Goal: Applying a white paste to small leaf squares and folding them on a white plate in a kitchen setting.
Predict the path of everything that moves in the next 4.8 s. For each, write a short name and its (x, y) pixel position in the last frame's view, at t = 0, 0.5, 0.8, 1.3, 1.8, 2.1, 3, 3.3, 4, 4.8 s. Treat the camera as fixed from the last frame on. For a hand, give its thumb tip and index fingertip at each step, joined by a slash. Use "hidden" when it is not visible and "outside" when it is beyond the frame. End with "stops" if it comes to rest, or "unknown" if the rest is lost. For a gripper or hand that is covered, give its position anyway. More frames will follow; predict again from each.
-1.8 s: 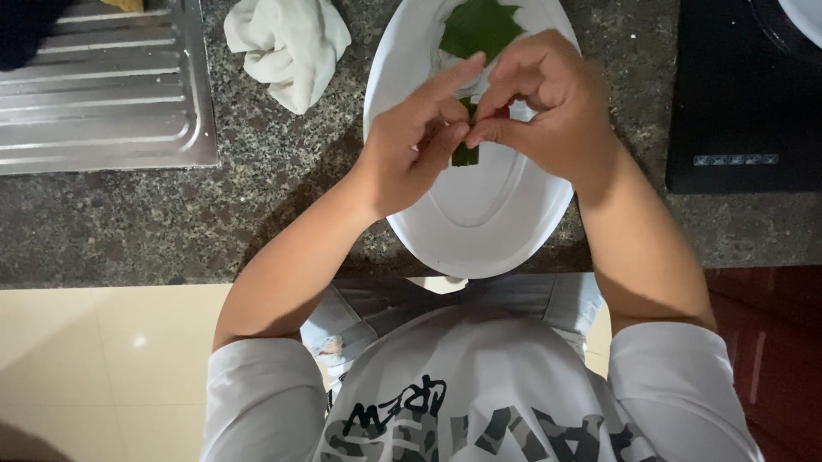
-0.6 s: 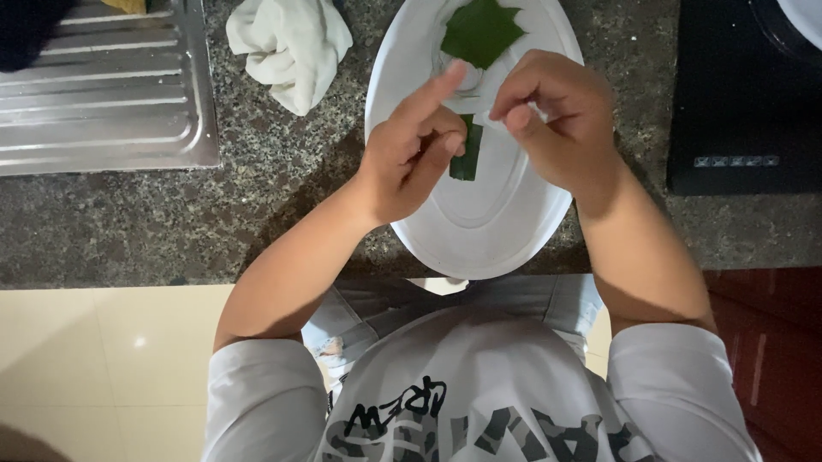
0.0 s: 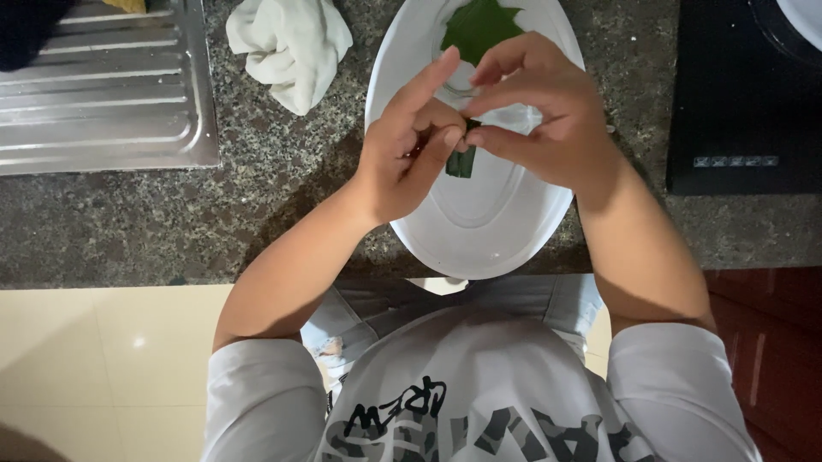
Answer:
folded green leaf packet: (462, 150) (455, 137) (460, 137) (462, 145) (463, 151) (466, 149) (463, 138) (459, 134) (466, 137) (472, 153)
left hand: (454, 128)/(442, 60) (450, 115)/(441, 49) (448, 126)/(427, 48) (452, 128)/(432, 63) (454, 131)/(434, 63) (454, 126)/(433, 54) (454, 116)/(439, 46) (448, 111)/(435, 41) (453, 115)/(470, 103) (461, 135)/(463, 145)
right hand: (466, 132)/(468, 113) (475, 117)/(475, 123) (486, 124)/(483, 132) (464, 132)/(468, 121) (464, 129)/(465, 122) (469, 125)/(474, 124) (454, 124)/(464, 111) (450, 110)/(466, 117) (475, 115)/(474, 122) (473, 127)/(471, 135)

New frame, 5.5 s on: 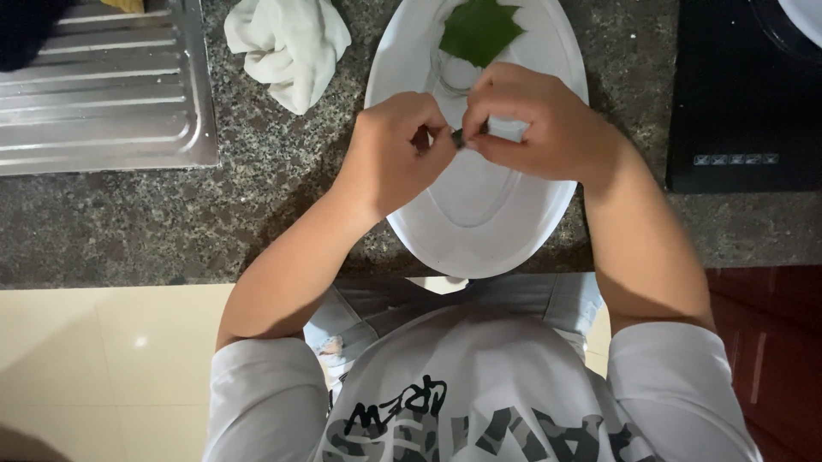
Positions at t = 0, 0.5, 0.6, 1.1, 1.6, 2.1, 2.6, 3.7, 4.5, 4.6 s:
folded green leaf packet: (462, 136) (467, 113) (469, 115) (474, 106) (470, 95) (464, 99) (455, 96) (472, 104) stops
left hand: (437, 128)/(433, 148) (433, 112)/(423, 124) (432, 116)/(423, 127) (428, 117)/(421, 130) (434, 109)/(426, 124) (455, 110)/(435, 75) (448, 105)/(423, 72) (458, 120)/(446, 76) (447, 110)/(429, 56) (443, 107)/(425, 52)
right hand: (471, 138)/(472, 144) (481, 105)/(480, 112) (483, 102)/(480, 112) (488, 96)/(488, 95) (471, 114)/(469, 60) (470, 121)/(460, 68) (462, 122)/(454, 62) (474, 93)/(488, 103) (473, 97)/(473, 91) (468, 113)/(475, 114)

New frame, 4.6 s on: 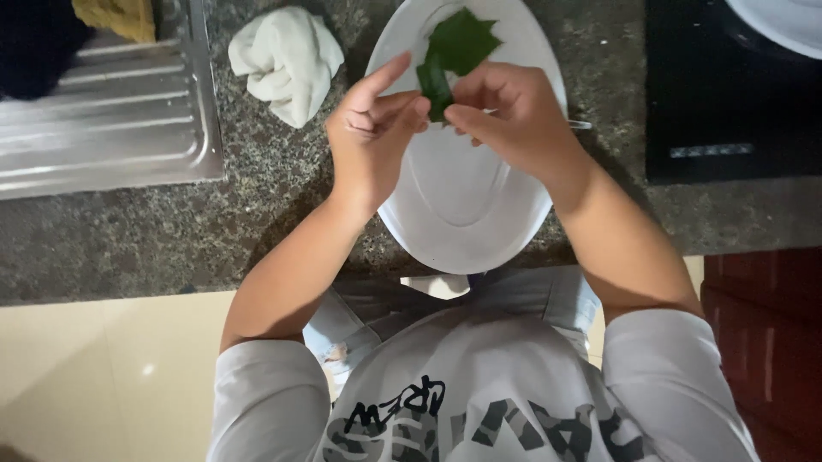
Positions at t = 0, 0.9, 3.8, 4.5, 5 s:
folded green leaf packet: (434, 90) (440, 96) outside stops
flat green leaf square: (464, 40) (464, 40) (464, 40) (460, 55) (494, 12)
left hand: (423, 107)/(404, 59) (436, 114)/(435, 117) (420, 103)/(424, 101) (384, 109)/(400, 108) (393, 109)/(407, 99)
right hand: (445, 111)/(453, 111) (460, 127)/(458, 126) unknown

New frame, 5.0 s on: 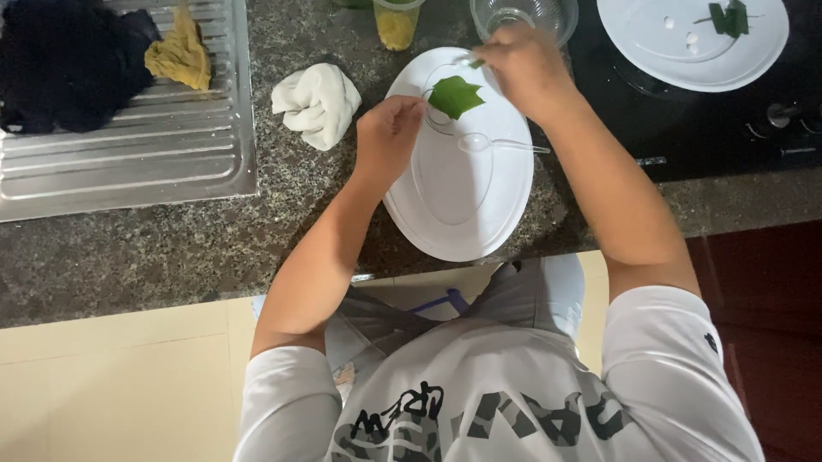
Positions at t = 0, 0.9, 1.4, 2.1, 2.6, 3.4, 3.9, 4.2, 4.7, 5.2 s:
flat green leaf square: (475, 62) (416, 106) (420, 103) (421, 97) (423, 67) (425, 70) (425, 65) (423, 61) (425, 64) (434, 72)
clear plastic spoon: (498, 144) (496, 146) (530, 20) (532, 18) (450, 97) (463, 76) (450, 84) (464, 78) (438, 93) (440, 94)
left hand: (419, 108)/(426, 105) (406, 105)/(411, 97) (404, 101)/(413, 98) (401, 98)/(412, 92) (396, 77)/(412, 65) (398, 86)/(407, 69) (395, 83)/(411, 72) (395, 78)/(413, 59) (395, 80)/(412, 60) (406, 88)/(421, 70)
right hand: (494, 60)/(471, 52) (508, 146)/(510, 139) (550, 29)/(537, 22) (565, 34)/(564, 45) (485, 80)/(484, 76) (490, 68)/(492, 74) (481, 75)/(488, 96) (485, 69)/(491, 77) (482, 81)/(482, 85) (487, 77)/(489, 80)

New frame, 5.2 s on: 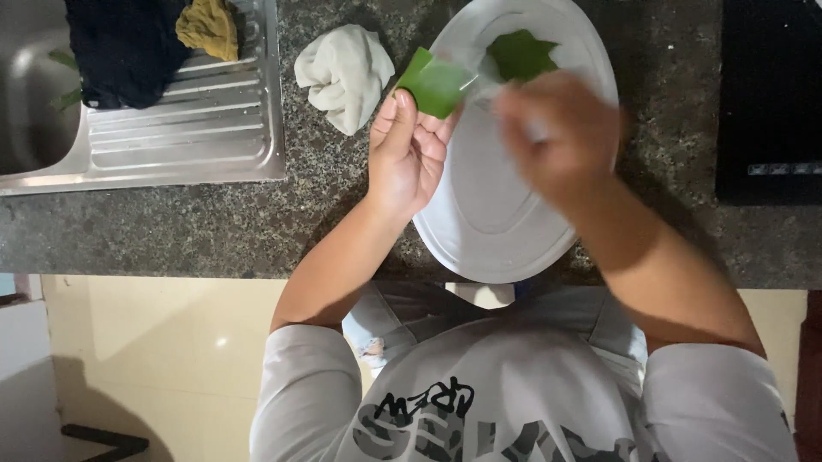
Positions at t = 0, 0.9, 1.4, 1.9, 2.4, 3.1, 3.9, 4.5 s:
flat green leaf square: (432, 83) (452, 93) (452, 91) (430, 80) (414, 73) (405, 67) (492, 187) (494, 148)
clear plastic spoon: (473, 81) (471, 94) (533, 55) (514, 62) (465, 86) (510, 64) (489, 145) (517, 117)
left hand: (403, 98)/(427, 68) (425, 113)/(440, 74) (422, 108)/(444, 72) (399, 98)/(418, 70) (385, 91)/(401, 58) (379, 89)/(395, 64) (491, 168)/(465, 182) (470, 141)/(469, 171)
right hand: (516, 85)/(516, 92) (505, 95)/(504, 100) (553, 54)/(551, 71) (525, 71)/(528, 77) (507, 84)/(511, 100) (511, 79)/(517, 82) (498, 160)/(512, 169) (517, 132)/(517, 140)

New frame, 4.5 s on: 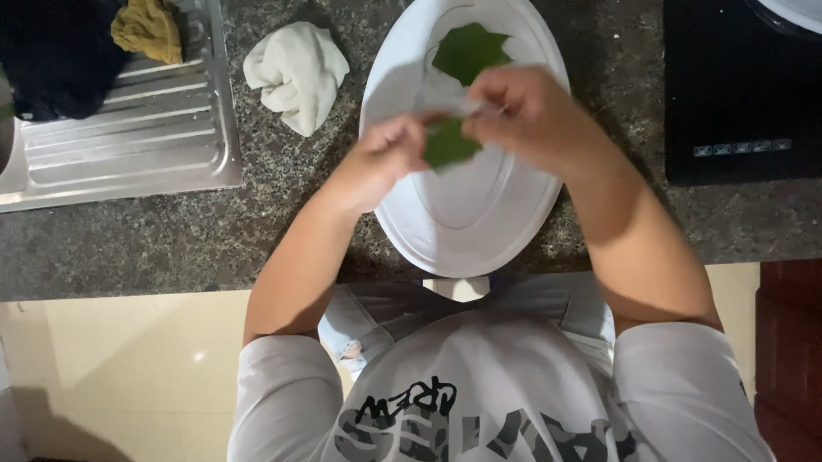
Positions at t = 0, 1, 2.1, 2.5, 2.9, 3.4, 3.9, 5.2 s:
flat green leaf square: (450, 142) (372, 70) (367, 68) (381, 76) (388, 76) (404, 85) (407, 90) (393, 80)
clear plastic spoon: (470, 110) (456, 74) (465, 69) (418, 101) (455, 68) (431, 85) (445, 76) (426, 92)
left hand: (425, 137)/(426, 168) (339, 92)/(372, 92) (332, 88)/(366, 44) (347, 93)/(378, 120) (353, 93)/(380, 109) (368, 104)/(394, 76) (375, 110)/(398, 70) (356, 96)/(377, 55)
right hand: (471, 126)/(472, 133) (483, 89)/(466, 93) (475, 83)/(473, 90) (459, 104)/(456, 114) (470, 85)/(468, 90) (460, 96)/(465, 104) (489, 81)/(481, 94) (466, 93)/(463, 98)

